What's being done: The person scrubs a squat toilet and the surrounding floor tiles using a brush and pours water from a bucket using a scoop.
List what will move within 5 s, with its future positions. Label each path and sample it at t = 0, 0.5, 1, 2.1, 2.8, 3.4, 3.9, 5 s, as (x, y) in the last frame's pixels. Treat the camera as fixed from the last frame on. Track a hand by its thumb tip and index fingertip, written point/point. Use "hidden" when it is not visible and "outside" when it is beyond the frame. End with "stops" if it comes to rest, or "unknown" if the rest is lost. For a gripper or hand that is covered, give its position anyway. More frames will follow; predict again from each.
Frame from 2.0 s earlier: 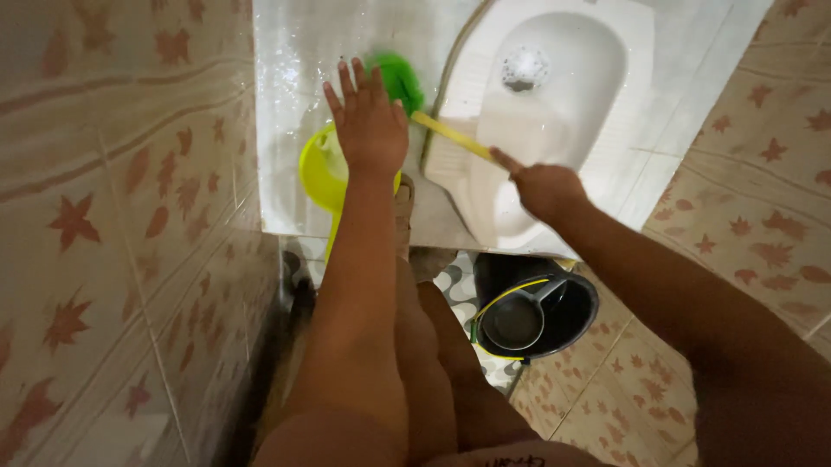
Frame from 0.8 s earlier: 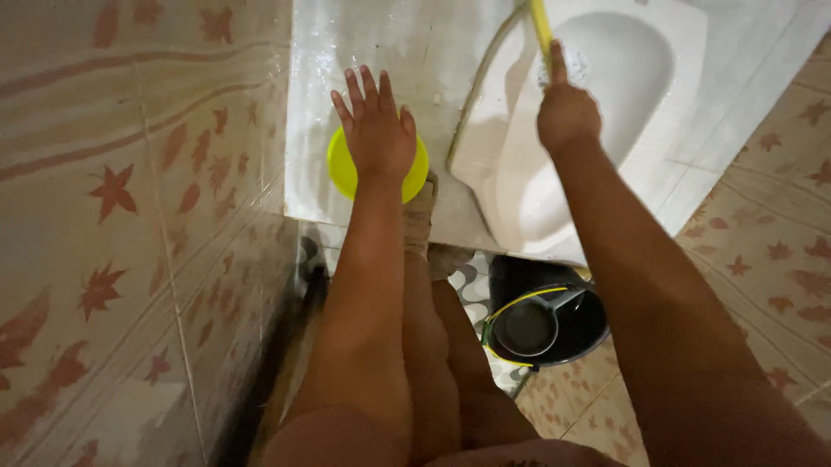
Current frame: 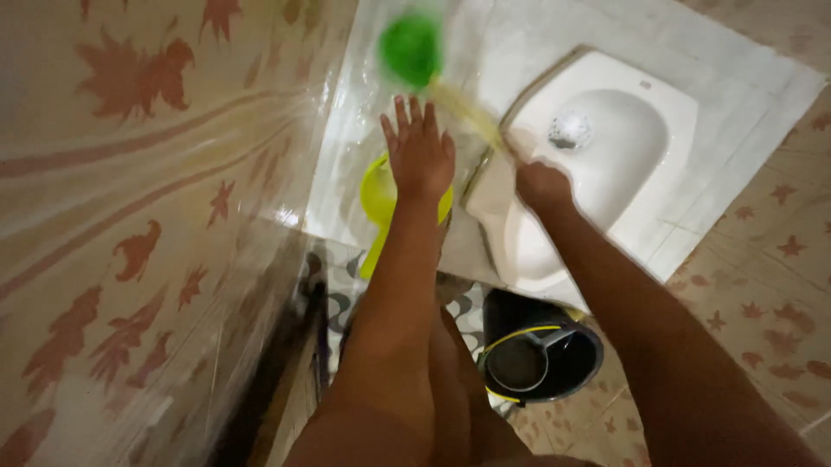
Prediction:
green toilet brush with yellow handle: (449, 99) (439, 66) (452, 30) (484, 7) (479, 130) (487, 115) (488, 76) (573, 97)
lime-yellow plastic water scoop: (390, 197) (390, 197) (390, 197) (390, 197) (390, 197) (390, 197) (390, 197) (413, 201)
left hand: (447, 134)/(427, 100) (441, 136)/(421, 104) (432, 137)/(410, 106) (437, 142)/(413, 113) (453, 147)/(431, 117) (455, 147)/(432, 116) (444, 148)/(417, 117) (384, 192)/(361, 173)
right hand: (528, 176)/(512, 133) (522, 143)/(505, 103) (530, 115)/(515, 66) (533, 100)/(534, 53) (547, 202)/(552, 165) (541, 189)/(547, 175) (543, 153)/(546, 125) (567, 146)/(586, 127)

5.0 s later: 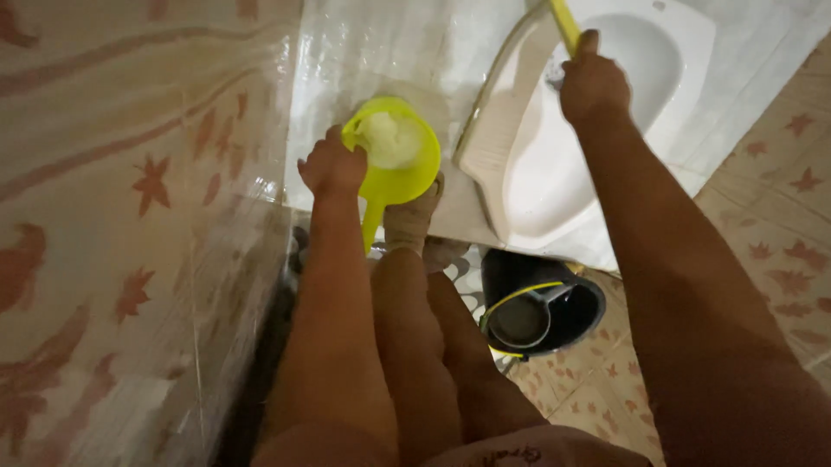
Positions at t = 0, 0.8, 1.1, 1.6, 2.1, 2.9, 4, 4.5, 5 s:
green toilet brush with yellow handle: (561, 13) (509, 27) (552, 2) (513, 30) (500, 52) (463, 178) (430, 310) (381, 262) (380, 269)
lime-yellow plastic water scoop: (388, 156) (497, 138) (520, 131) (514, 139) stops
left hand: (357, 148)/(331, 128) (441, 129)/(437, 109) (476, 127)/(458, 111) (447, 85)/(421, 39) (428, 78)/(398, 31) (314, 234)/(281, 194) (272, 373)/(260, 338) (290, 371)/(280, 339) (293, 348)/(287, 316)
right hand: (556, 74)/(577, 49) (581, 100)/(596, 71) (597, 73)/(612, 46) (610, 82)/(616, 65) (619, 77)/(616, 62) (525, 274)/(530, 267) (445, 368)/(452, 341) (416, 332)/(419, 307) (409, 318)/(409, 296)

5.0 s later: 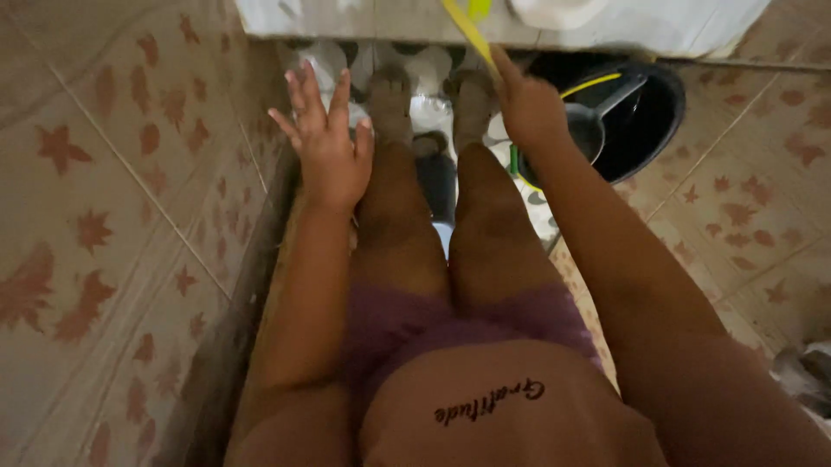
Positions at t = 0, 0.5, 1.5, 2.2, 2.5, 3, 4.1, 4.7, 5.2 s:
green toilet brush with yellow handle: (457, 16) (455, 12) (487, 15) outside outside outside outside outside outside
left hand: (364, 117)/(346, 69) (374, 107)/(353, 54) (381, 94)/(363, 50) (380, 89)/(357, 44) (377, 92)/(354, 49) (384, 80)/(360, 39) (381, 62)/(357, 18) (387, 75)/(363, 30) (379, 70)/(353, 29)
right hand: (505, 86)/(502, 50) (490, 68)/(485, 32) (532, 127)/(532, 86) (505, 97)/(510, 53) (477, 21)/outside (477, 35)/outside (461, 84)/(474, 42) (449, 59)/(448, 4) (444, 60)/outside

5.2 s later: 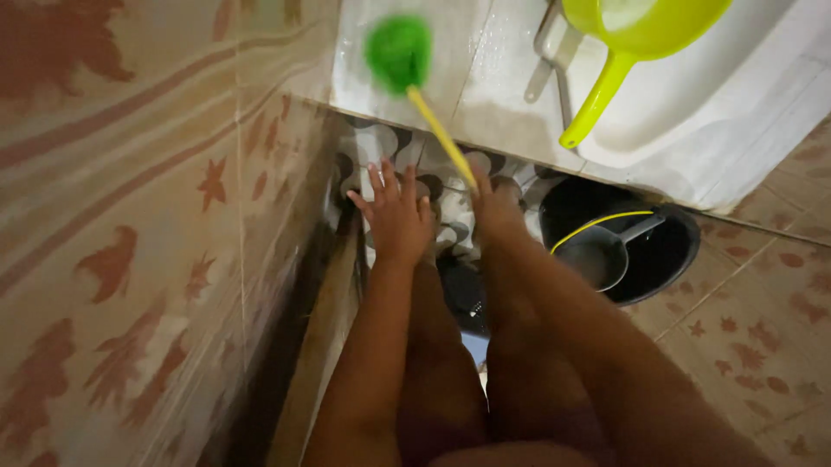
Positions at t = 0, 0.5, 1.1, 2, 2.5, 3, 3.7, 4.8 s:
green toilet brush with yellow handle: (423, 108) (389, 120) (382, 51) (377, 119) (369, 138) (419, 145) (478, 166) (392, 98)
left hand: (425, 200)/(409, 166) (419, 201)/(398, 167) (415, 196)/(391, 163) (403, 188)/(379, 164) (397, 190)/(374, 166) (401, 200)/(381, 176) (414, 225)/(396, 197) (451, 98)/(429, 62)
right hand: (474, 189)/(473, 147) (451, 182)/(452, 144) (432, 109)/(428, 102) (448, 154)/(446, 174) (435, 162)/(432, 183) (464, 236)/(463, 238) (495, 252)/(495, 263) (448, 177)/(453, 164)

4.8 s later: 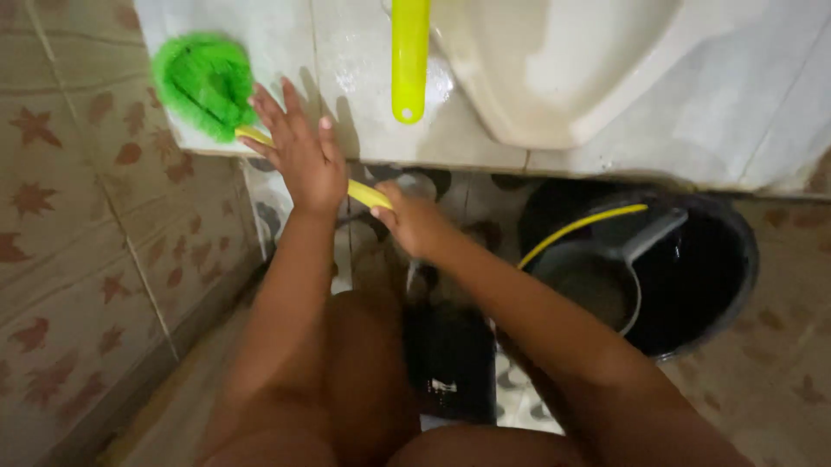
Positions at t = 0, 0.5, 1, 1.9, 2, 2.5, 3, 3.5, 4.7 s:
green toilet brush with yellow handle: (266, 140) (294, 142) (394, 146) (441, 173) (406, 182) (416, 158) (397, 159) (429, 179) (406, 134)
left hand: (324, 117)/(283, 82) (312, 92)/(266, 37) (304, 242)/(257, 183) (320, 197)/(274, 143) (324, 193)/(281, 137) (329, 191)/(294, 132) (330, 184)/(293, 124) (334, 176)/(296, 116) (342, 187)/(304, 126)
right hand: (373, 213)/(380, 194) (396, 203)/(384, 164) (448, 200)/(463, 185) (502, 252)/(509, 207) (485, 251)/(481, 206) (510, 225)/(503, 173) (496, 232)/(486, 182) (520, 246)/(512, 201) (491, 194)/(501, 172)

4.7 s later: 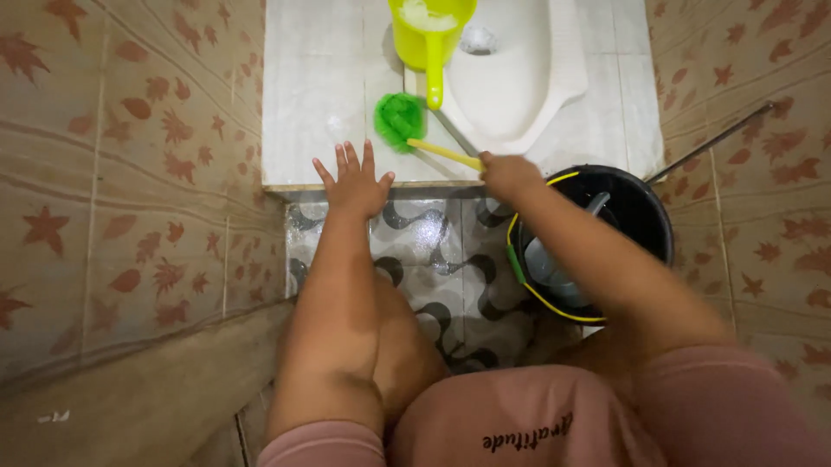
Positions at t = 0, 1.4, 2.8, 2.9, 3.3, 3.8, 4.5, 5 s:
green toilet brush with yellow handle: (428, 148) (452, 157) (374, 180) (372, 172) (346, 186) (346, 169) (374, 92) (327, 109)
left hand: (392, 174)/(367, 139) (385, 182)/(359, 146) (372, 178)/(342, 147) (370, 179)/(340, 149) (367, 177)/(333, 148) stops
right hand: (491, 175)/(494, 166) (509, 178)/(518, 169) (436, 194)/(441, 183) (441, 184)/(444, 173) (417, 188)/(421, 182) (412, 181)/(421, 169) (409, 143)/(425, 137) (380, 146)/(389, 148)

